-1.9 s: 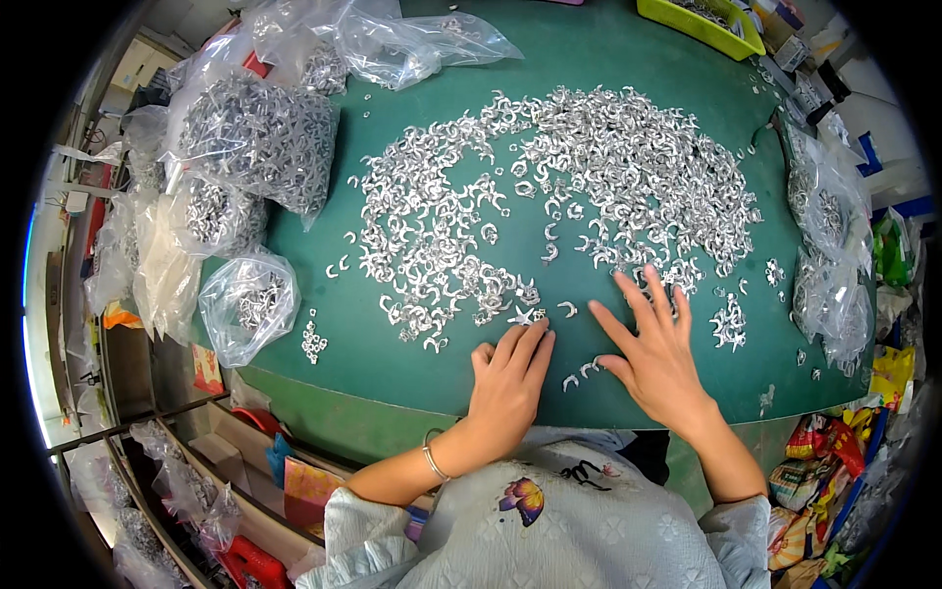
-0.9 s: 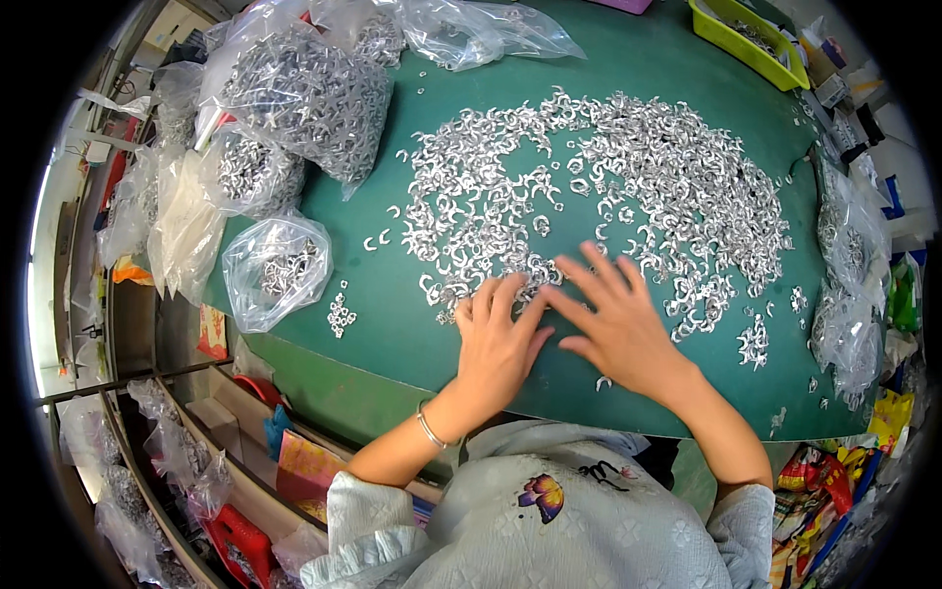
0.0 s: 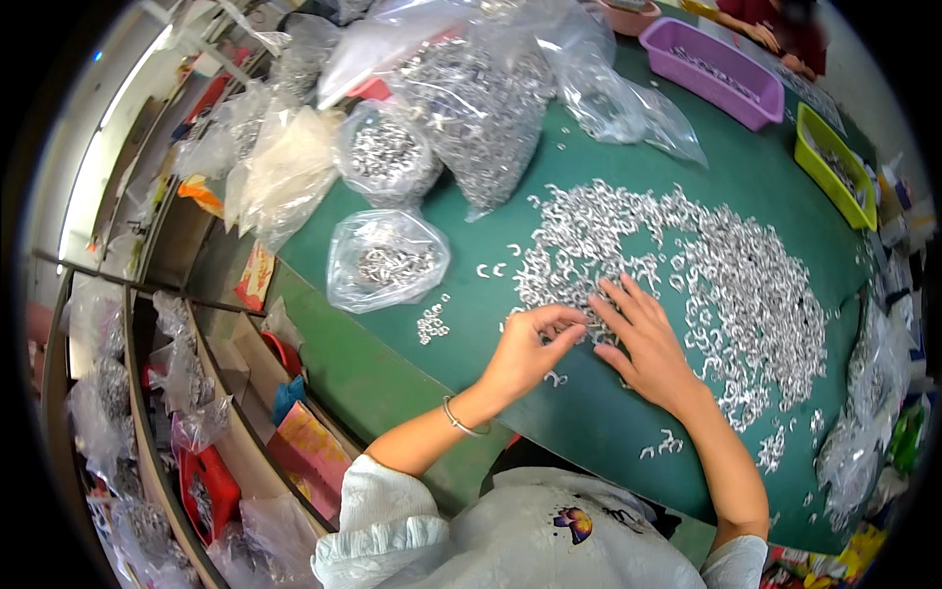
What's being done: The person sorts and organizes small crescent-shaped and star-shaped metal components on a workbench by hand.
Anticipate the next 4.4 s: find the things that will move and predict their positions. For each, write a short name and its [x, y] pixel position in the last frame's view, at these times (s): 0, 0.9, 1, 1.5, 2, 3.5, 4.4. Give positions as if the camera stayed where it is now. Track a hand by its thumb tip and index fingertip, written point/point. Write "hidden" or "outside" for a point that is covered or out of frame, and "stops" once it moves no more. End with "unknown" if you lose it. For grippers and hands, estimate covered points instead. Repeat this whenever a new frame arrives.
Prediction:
bunch of silver crescent pieces: hidden hidden hidden hidden hidden [581, 386] [589, 414]
left hand: [576, 331]/[578, 320] [495, 164]/[500, 134] [550, 305]/[557, 276] [513, 306]/[515, 295] [550, 370]/[558, 345] [558, 404]/[567, 381] [583, 451]/[596, 437]
right hand: [598, 363]/[594, 312] [659, 392]/[652, 363] [650, 387]/[647, 352] [613, 390]/[605, 343] [598, 426]/[600, 369] [603, 444]/[598, 398] [621, 473]/[623, 428]

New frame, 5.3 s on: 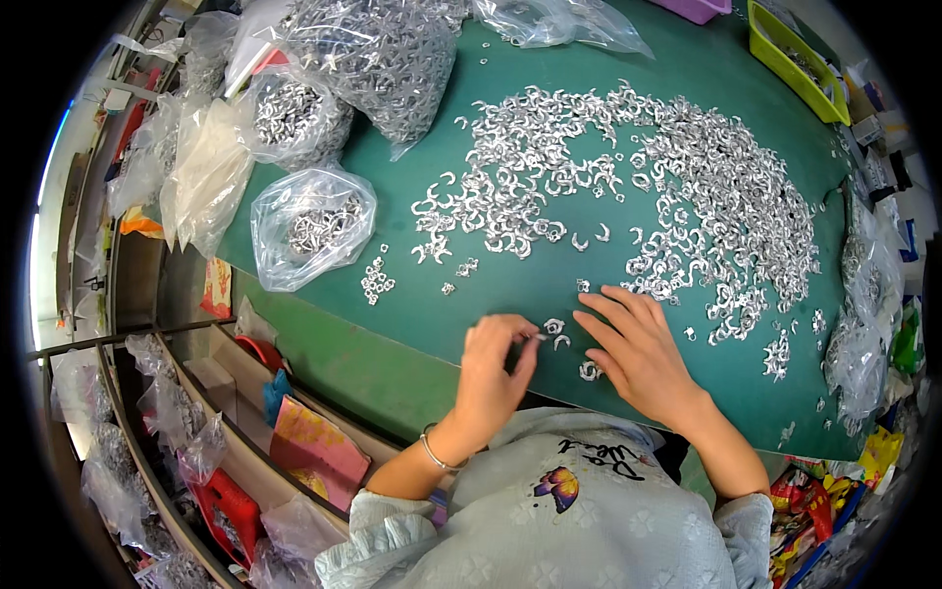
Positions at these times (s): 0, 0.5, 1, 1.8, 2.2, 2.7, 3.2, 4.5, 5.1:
bunch of silver crescent pieces: [571, 350] [582, 361] [610, 368] stops
left hand: [534, 344]/[533, 330] [558, 372]/[567, 342] [527, 321]/[532, 306] [457, 278]/[462, 255] [498, 297]/[509, 265] [524, 330]/[531, 303] [526, 322]/[536, 298] [556, 336]/[560, 287] [568, 328]/[569, 282]
right hand: [592, 357]/[580, 317] [612, 367]/[604, 333] [604, 334]/[604, 280] [538, 272]/[527, 219] [589, 339]/[564, 299] [603, 320]/[584, 279] [592, 317]/[576, 280] [594, 303]/[597, 238] [596, 332]/[583, 282]

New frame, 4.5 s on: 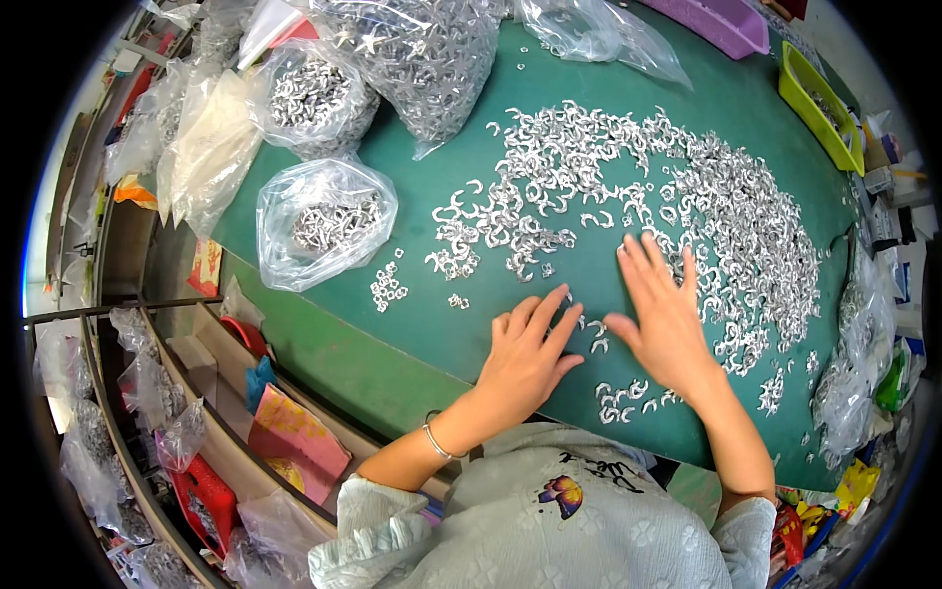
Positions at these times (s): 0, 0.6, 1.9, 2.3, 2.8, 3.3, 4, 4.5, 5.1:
bunch of silver crescent pieces: [626, 399] [626, 399] [626, 399] [626, 399] [626, 399] [626, 399] [626, 399] [626, 399] [662, 399]
left hand: [566, 359]/[578, 311] [578, 351]/[587, 307] [544, 326]/[550, 291] [516, 301]/[516, 275] [510, 290]/[514, 270] [512, 295]/[515, 280] [586, 363]/[607, 330] [584, 379]/[615, 358] [617, 408]/[642, 382]
right hand: [607, 330]/[618, 266] [606, 359]/[600, 308] [589, 347]/[590, 285] [592, 297]/[589, 247] [621, 294]/[614, 280] [622, 311]/[624, 306] [639, 299]/[645, 274] [634, 309]/[632, 278] [699, 320]/[709, 295]

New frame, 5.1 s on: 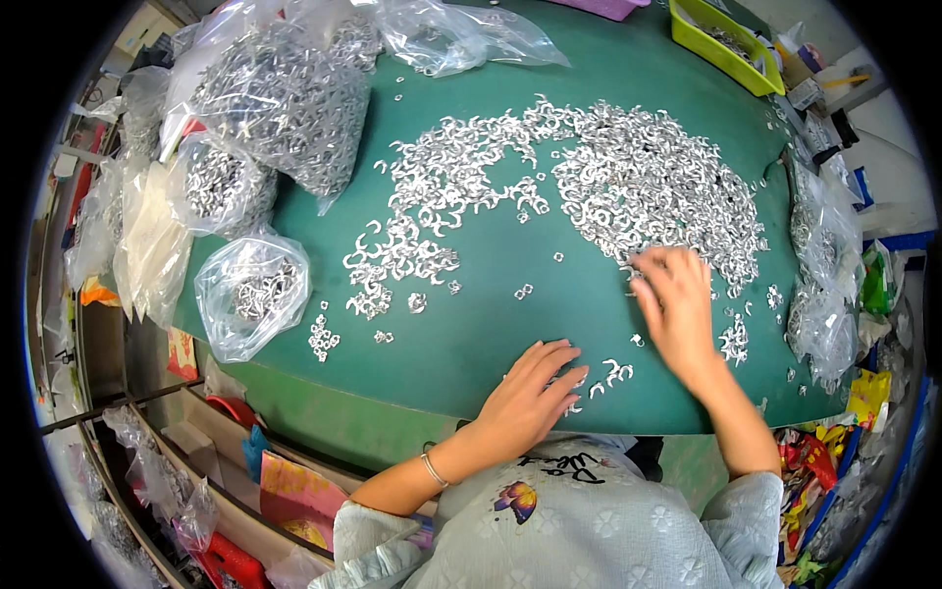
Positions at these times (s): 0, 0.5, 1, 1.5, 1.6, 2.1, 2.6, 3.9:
bunch of silver crescent pieces: [596, 383] [588, 391] [585, 382] [571, 375] [575, 377] [587, 377] [614, 377] [614, 377]
left hand: [569, 399]/[585, 368] [558, 365]/[580, 340] [547, 358]/[567, 326] [583, 396]/[609, 373] [583, 398]/[609, 375] [588, 406]/[616, 384] [593, 401]/[624, 379] [602, 385]/[631, 352]
right hand: [632, 290]/[636, 262] [594, 353]/[604, 304] [588, 399]/[595, 348] [631, 377]/[631, 343] [627, 359]/[622, 323] [660, 350]/[669, 312] [650, 380]/[671, 342] [646, 369]/[668, 322]

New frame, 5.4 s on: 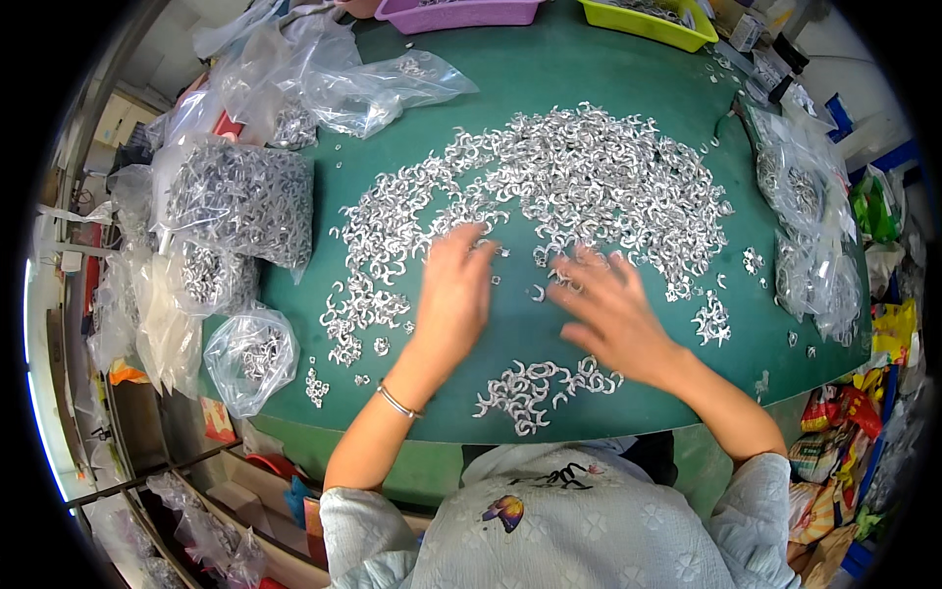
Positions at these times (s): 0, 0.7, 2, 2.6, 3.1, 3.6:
bunch of silver crescent pieces: [536, 390] [536, 390] [536, 390] [566, 369] [537, 390] [525, 409]
left hand: [479, 270]/[492, 242] [522, 320]/[527, 304] [523, 331]/[542, 296] [537, 366]/[569, 328] [522, 477]/[546, 462] [556, 400]/[610, 415]
right hand: [567, 335]/[557, 288] [577, 278]/[574, 245] [589, 349]/[581, 302] [610, 349]/[589, 308] [607, 363]/[584, 332] [592, 420]/[577, 374]

